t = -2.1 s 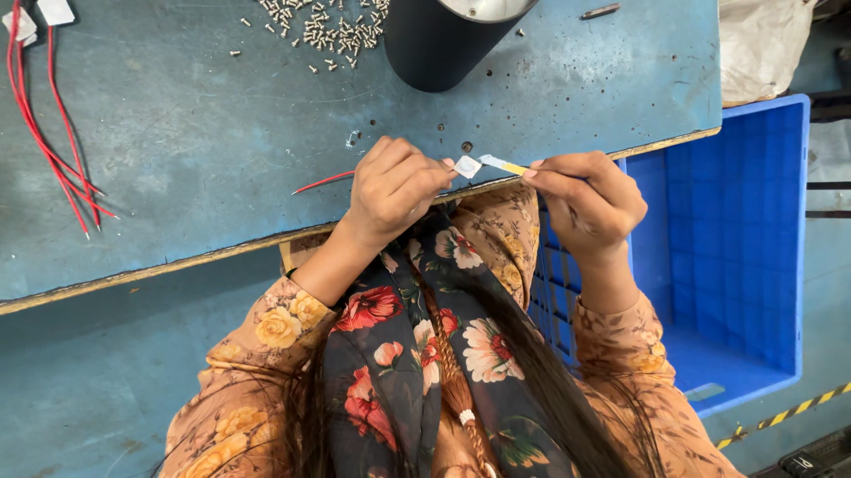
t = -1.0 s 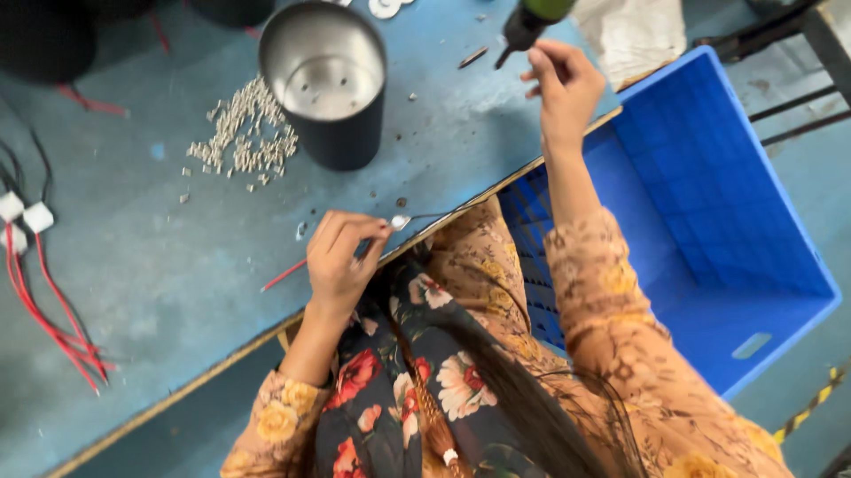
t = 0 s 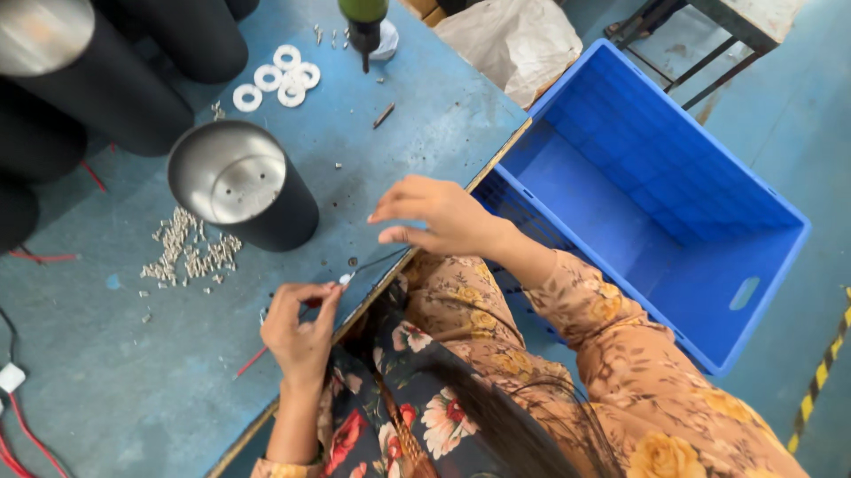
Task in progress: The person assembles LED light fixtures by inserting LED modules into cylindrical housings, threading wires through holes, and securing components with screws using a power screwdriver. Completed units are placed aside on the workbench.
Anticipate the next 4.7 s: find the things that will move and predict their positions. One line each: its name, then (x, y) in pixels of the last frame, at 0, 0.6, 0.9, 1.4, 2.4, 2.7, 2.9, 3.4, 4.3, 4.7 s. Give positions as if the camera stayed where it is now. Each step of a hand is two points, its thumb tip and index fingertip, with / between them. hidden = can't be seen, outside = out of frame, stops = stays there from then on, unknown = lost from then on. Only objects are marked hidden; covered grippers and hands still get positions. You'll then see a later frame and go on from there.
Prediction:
LED module with red and black wires: (346, 279) (357, 248) (360, 248) (336, 263) (404, 311) (399, 308) (406, 274) (364, 207) (375, 155) (321, 150)
black cylindrical housing: (245, 187) (245, 187) (245, 187) (245, 187) (292, 209) (325, 225) (318, 220) stops
left hand: (339, 285)/(325, 289) (338, 277)/(323, 272) (332, 276)/(323, 274) (309, 283)/(314, 281) (307, 263)/(286, 250) (329, 281)/(316, 258) (293, 332)/(266, 287) (295, 285)/(227, 242) (200, 281)/(186, 260) (223, 252)/(190, 227)
right hand: (388, 234)/(379, 217) (397, 226)/(387, 220) (403, 223)/(394, 225) (376, 255)/(371, 261) (435, 284)/(429, 286) (430, 281)/(428, 283) (437, 253)/(431, 256) (414, 203)/(405, 202) (414, 141)/(406, 142) (380, 124)/(372, 123)

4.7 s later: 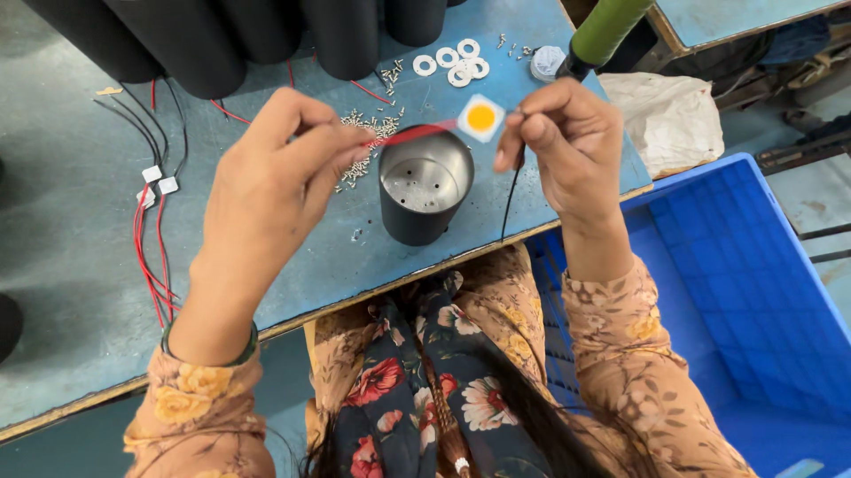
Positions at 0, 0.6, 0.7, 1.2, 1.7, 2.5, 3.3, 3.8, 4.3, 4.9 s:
LED module with red and black wires: (480, 118) (449, 145) (453, 148) (478, 163) (485, 164) (480, 165) (461, 167) (448, 163) (463, 150) (447, 173)
left hand: (367, 161)/(359, 128) (395, 173)/(387, 163) (398, 177)/(390, 168) (405, 187)/(399, 172) (402, 190)/(399, 173) (397, 194)/(397, 175) (419, 192)/(403, 180) (397, 181)/(386, 166) (423, 166)/(407, 155) (417, 189)/(407, 178)
right hand: (535, 120)/(525, 119) (480, 138)/(482, 133) (481, 146)/(484, 140) (502, 160)/(506, 150) (506, 155)/(509, 149) (494, 159)/(499, 153) (477, 172)/(486, 162) (469, 169)/(468, 155) (472, 154)/(474, 147) (461, 169)/(458, 158)

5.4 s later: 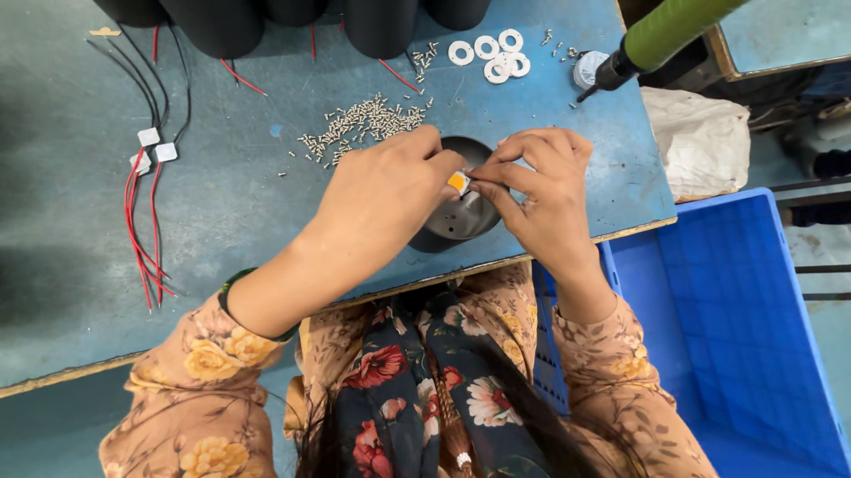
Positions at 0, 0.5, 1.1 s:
right hand: (477, 187)/(478, 175) (474, 178)/(482, 164) (429, 258)/(461, 173)

